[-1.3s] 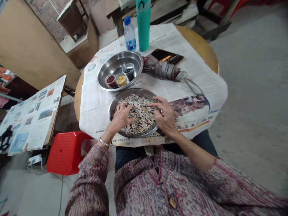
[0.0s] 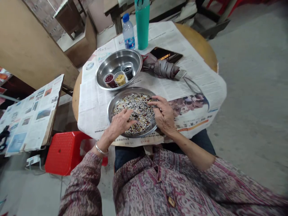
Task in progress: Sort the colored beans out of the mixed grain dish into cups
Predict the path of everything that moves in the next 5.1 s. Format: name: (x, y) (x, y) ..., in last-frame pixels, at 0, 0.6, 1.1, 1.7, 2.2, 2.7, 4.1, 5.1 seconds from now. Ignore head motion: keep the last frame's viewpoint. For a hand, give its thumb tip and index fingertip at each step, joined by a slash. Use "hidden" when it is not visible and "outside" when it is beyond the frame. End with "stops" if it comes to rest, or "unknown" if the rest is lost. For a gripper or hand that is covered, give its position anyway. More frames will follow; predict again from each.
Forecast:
left hand: (134, 119)/(133, 111) (127, 101)/(130, 100) (134, 109)/(137, 107) (135, 105)/(140, 103) (138, 126)/(138, 118) (140, 111)/(140, 107) (136, 118)/(140, 120) (131, 103)/(138, 101)

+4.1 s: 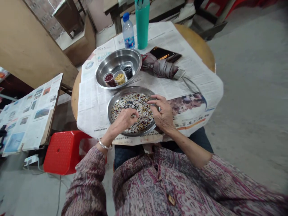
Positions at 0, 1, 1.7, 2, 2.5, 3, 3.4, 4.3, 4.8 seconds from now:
mixed grains and beans: (133, 112) (135, 114) (133, 113) (133, 113) (131, 115) (130, 116) (127, 114) (133, 115) (130, 113)
left hand: (135, 117)/(140, 118) (131, 102)/(137, 100) (135, 114)/(141, 114) (121, 117)/(124, 119) (121, 118)/(124, 118) (116, 116)/(120, 114) (116, 119)/(120, 115) (129, 111)/(131, 107) (128, 125)/(133, 122)
right hand: (152, 105)/(147, 105) (151, 106)/(147, 105) (152, 105)/(147, 104) (151, 106)/(147, 105) (138, 110)/(138, 108) (126, 115)/(125, 117) (129, 120)/(126, 122) (134, 108)/(132, 107) (140, 121)/(135, 122)

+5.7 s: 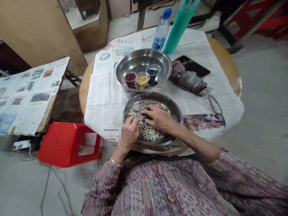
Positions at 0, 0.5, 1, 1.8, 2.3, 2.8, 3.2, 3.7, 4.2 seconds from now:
left hand: (137, 122)/(141, 122) (130, 124)/(134, 120) stops
right hand: (146, 118)/(142, 114) (138, 129)/(134, 131) (148, 107)/(142, 106) (154, 120)/(149, 121) (144, 122)/(140, 124) (156, 116)/(151, 118) (156, 120)/(152, 122) (143, 126)/(139, 125) (150, 114)/(144, 113)

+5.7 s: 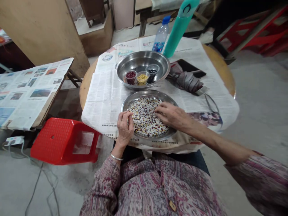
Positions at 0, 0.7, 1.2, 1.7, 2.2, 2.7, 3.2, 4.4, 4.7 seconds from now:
right hand: (156, 114)/(153, 115) (135, 110)/(133, 109) (144, 120)/(141, 119) (152, 112)/(151, 115) (139, 80)/(136, 81) (129, 77)/(127, 77) (130, 75)/(130, 76) (138, 119)/(136, 117) (149, 109)/(146, 110)

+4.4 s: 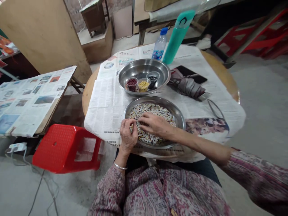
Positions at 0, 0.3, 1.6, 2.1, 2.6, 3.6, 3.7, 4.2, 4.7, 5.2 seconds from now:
left hand: (134, 123)/(136, 123) (134, 123)/(136, 123) (135, 123)/(138, 123) (134, 123)/(137, 123) (135, 123)/(138, 123) (133, 123)/(136, 124) (133, 123)/(136, 124) (146, 137)/(142, 118) (154, 121)/(160, 118) (155, 120)/(158, 118)
right hand: (141, 125)/(139, 124) (151, 115)/(149, 116) (159, 117)/(156, 120) (143, 84)/(143, 83) (141, 85)/(141, 84) (154, 110)/(151, 111) (148, 115)/(147, 114) (166, 124)/(163, 124) (173, 123)/(167, 122) (172, 123)/(166, 122)

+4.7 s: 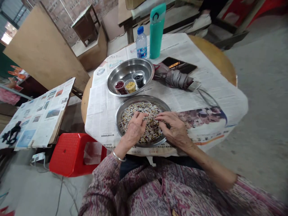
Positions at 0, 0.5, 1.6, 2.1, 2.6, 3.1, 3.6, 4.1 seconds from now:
left hand: (144, 121)/(149, 117) (146, 119)/(149, 117) (144, 116)/(148, 113) (146, 137)/(154, 138) (144, 123)/(142, 114) (150, 129)/(154, 130) (143, 112)/(143, 110) (147, 130)/(150, 126)

